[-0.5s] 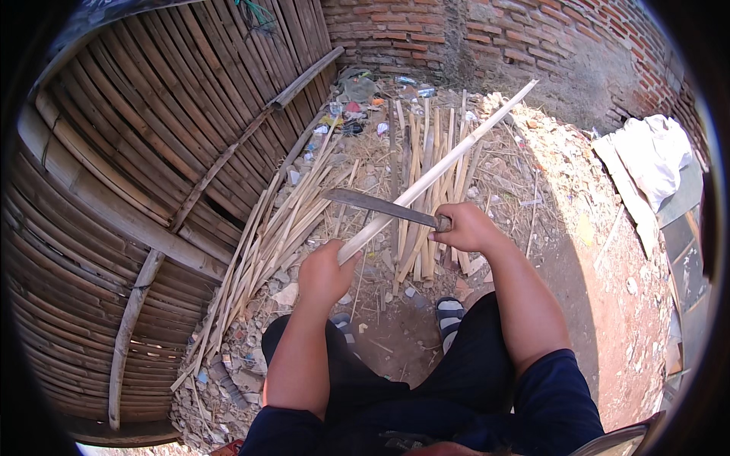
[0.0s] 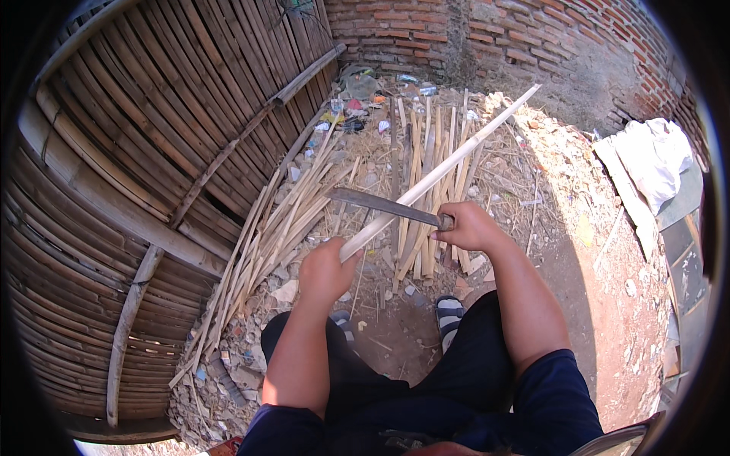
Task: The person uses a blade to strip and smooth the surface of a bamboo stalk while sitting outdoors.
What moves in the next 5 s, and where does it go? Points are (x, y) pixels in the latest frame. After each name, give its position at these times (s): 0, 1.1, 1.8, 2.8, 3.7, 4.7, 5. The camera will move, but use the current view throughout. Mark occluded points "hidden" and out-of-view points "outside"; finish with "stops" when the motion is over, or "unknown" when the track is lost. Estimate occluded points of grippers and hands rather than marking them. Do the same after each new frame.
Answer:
long pale bamboo strip: (441, 170) (444, 184) (446, 176) (446, 174) (445, 179) stops

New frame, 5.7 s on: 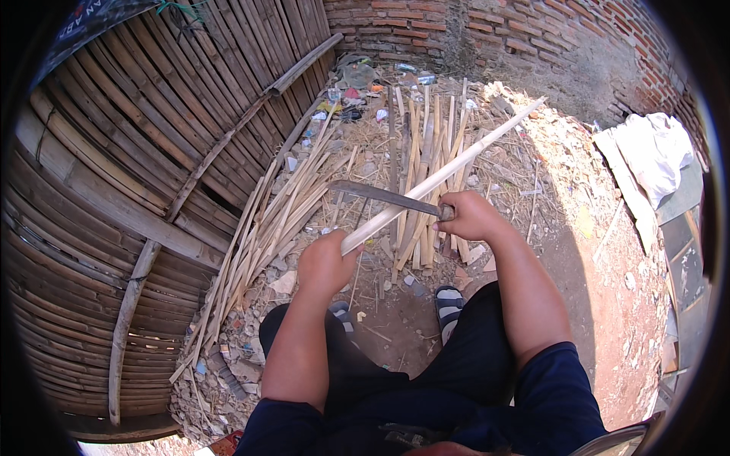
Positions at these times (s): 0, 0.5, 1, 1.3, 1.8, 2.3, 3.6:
machete with curved tip: (391, 198) (387, 201) (396, 190) (377, 211) (395, 190) (381, 206) (373, 218)

